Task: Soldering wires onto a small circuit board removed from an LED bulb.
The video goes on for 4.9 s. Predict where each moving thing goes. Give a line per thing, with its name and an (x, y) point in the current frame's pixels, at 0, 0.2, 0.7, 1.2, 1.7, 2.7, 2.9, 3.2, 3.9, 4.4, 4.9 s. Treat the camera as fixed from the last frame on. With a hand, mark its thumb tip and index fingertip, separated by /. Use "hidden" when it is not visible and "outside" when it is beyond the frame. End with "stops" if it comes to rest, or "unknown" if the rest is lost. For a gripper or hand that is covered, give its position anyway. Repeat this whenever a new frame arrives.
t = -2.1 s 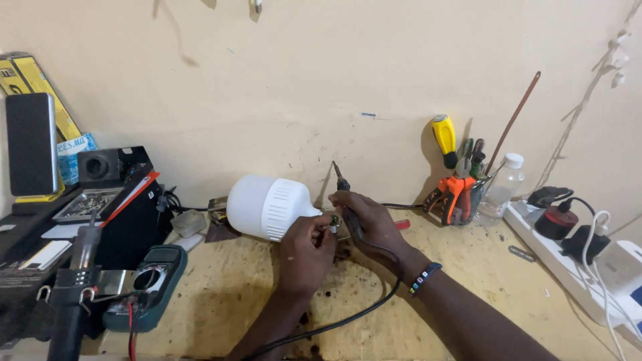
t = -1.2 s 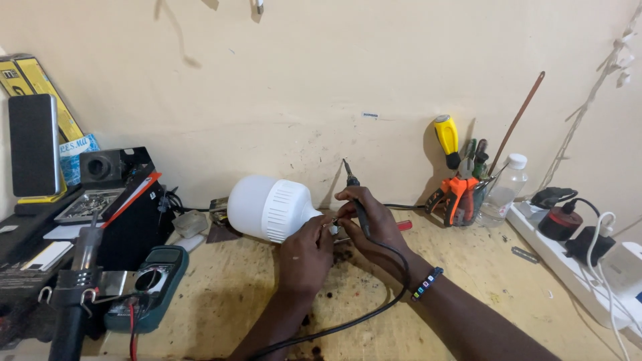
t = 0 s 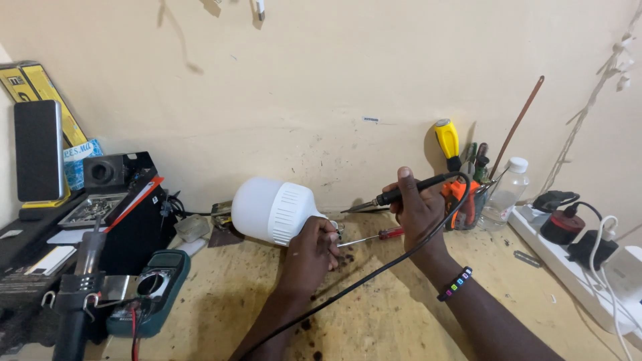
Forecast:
black soldering iron: (399, 194) (393, 191) (392, 199) (395, 199) (357, 214) (355, 211) (355, 210) (354, 212) (368, 199) (392, 196) (386, 201)
left hand: (330, 233)/(333, 235) (329, 230)/(331, 234) (333, 236)/(335, 239) (325, 228)/(329, 233) (326, 240)/(327, 232) (328, 236)/(326, 225) (332, 235)/(329, 225) (329, 230)/(331, 230) (343, 231)/(340, 237) (336, 230)/(336, 231) (327, 228)/(331, 229)
right hand: (406, 170)/(385, 190) (392, 175)/(381, 188) (379, 189)/(385, 198) (382, 190)/(388, 198) (343, 224)/(336, 209) (338, 229)/(336, 205) (337, 228)/(336, 205) (337, 230)/(335, 205) (355, 202)/(349, 187) (393, 182)/(383, 193) (383, 190)/(376, 201)

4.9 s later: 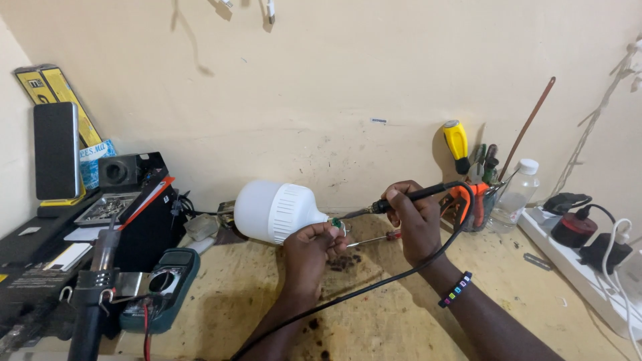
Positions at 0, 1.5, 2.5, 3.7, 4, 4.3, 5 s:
right hand: (392, 191)/(385, 201) (381, 202)/(377, 203) (382, 200)/(378, 204) (389, 196)/(383, 199) stops

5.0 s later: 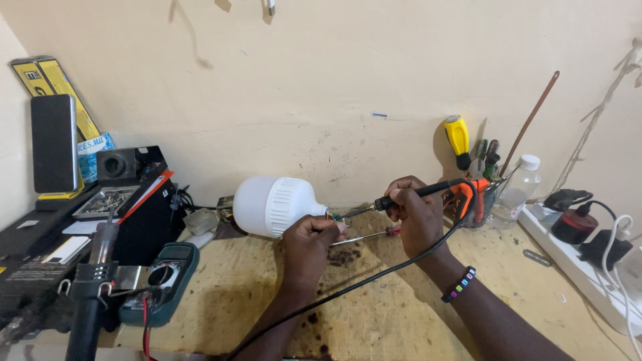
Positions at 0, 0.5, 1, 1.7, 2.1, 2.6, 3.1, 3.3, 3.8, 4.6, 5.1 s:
black soldering iron: (395, 200) (397, 199) (398, 197) (395, 184) (398, 197) (395, 200) (385, 196) (376, 213) (359, 211) (344, 212) (344, 209)
left hand: (342, 225)/(337, 224) (346, 225)/(338, 225) (342, 226)/(339, 222) (341, 226)/(339, 221) (340, 228)/(339, 222) (341, 228)/(340, 223) (342, 229)/(341, 224) (343, 235)/(344, 230) (340, 238)/(342, 232) (329, 240)/(337, 239) (335, 242)/(341, 239)
right hand: (394, 191)/(385, 195) (395, 189)/(388, 195) (396, 188)/(390, 193) (380, 184)/(383, 178) (385, 189)/(386, 191) (381, 195)/(381, 197) (366, 197)/(365, 187) (359, 207)/(350, 201) (347, 225)/(338, 200) (338, 226)/(326, 201) (333, 223)/(326, 198)

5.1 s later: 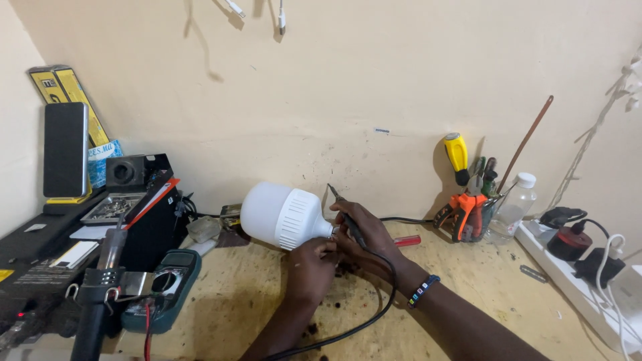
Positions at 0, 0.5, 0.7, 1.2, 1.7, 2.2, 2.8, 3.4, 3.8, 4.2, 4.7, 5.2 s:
black soldering iron: (348, 220) (358, 215) (372, 210) (396, 201) (392, 210) (385, 211) stops
left hand: (338, 252)/(344, 249) (332, 243)/(336, 243) (322, 238)/(330, 236) (323, 233)/(329, 235) (318, 229)/(322, 228) (320, 229)/(326, 230) (321, 229)/(326, 228) (321, 230)/(327, 226) (322, 229)/(327, 227) (330, 230)/(327, 225) stops
right hand: (337, 233)/(331, 209) (352, 225)/(343, 205) (362, 212)/(356, 205) (391, 192)/(386, 196) (387, 204)/(383, 207) (379, 209)/(373, 207) (387, 214)/(377, 211) (388, 215)/(378, 212) (387, 216)/(376, 212) (387, 214)/(375, 211) (386, 214)/(374, 211) (380, 211)/(370, 211)

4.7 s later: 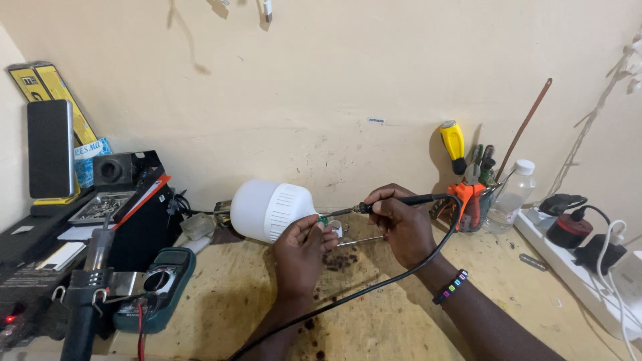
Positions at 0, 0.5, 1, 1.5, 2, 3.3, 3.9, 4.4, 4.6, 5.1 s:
right hand: (380, 207)/(368, 204) (374, 203)/(363, 203) (371, 202)/(362, 203) (368, 203)/(360, 204) (362, 205)/(357, 210) (362, 208)/(358, 210) (367, 202)/(361, 204) (372, 199)/(363, 202) stops

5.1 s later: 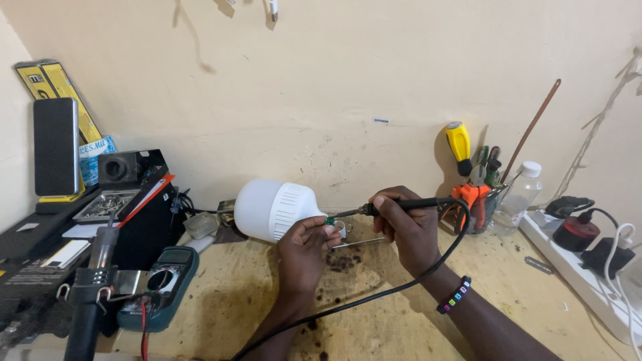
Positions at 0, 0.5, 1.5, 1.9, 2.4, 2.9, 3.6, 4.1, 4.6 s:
right hand: (380, 198)/(370, 203) (379, 198)/(369, 204) (380, 198)/(372, 205) (376, 201)/(369, 207) (368, 208)/(363, 209) (367, 212)/(364, 207) (369, 207)/(369, 206) stops

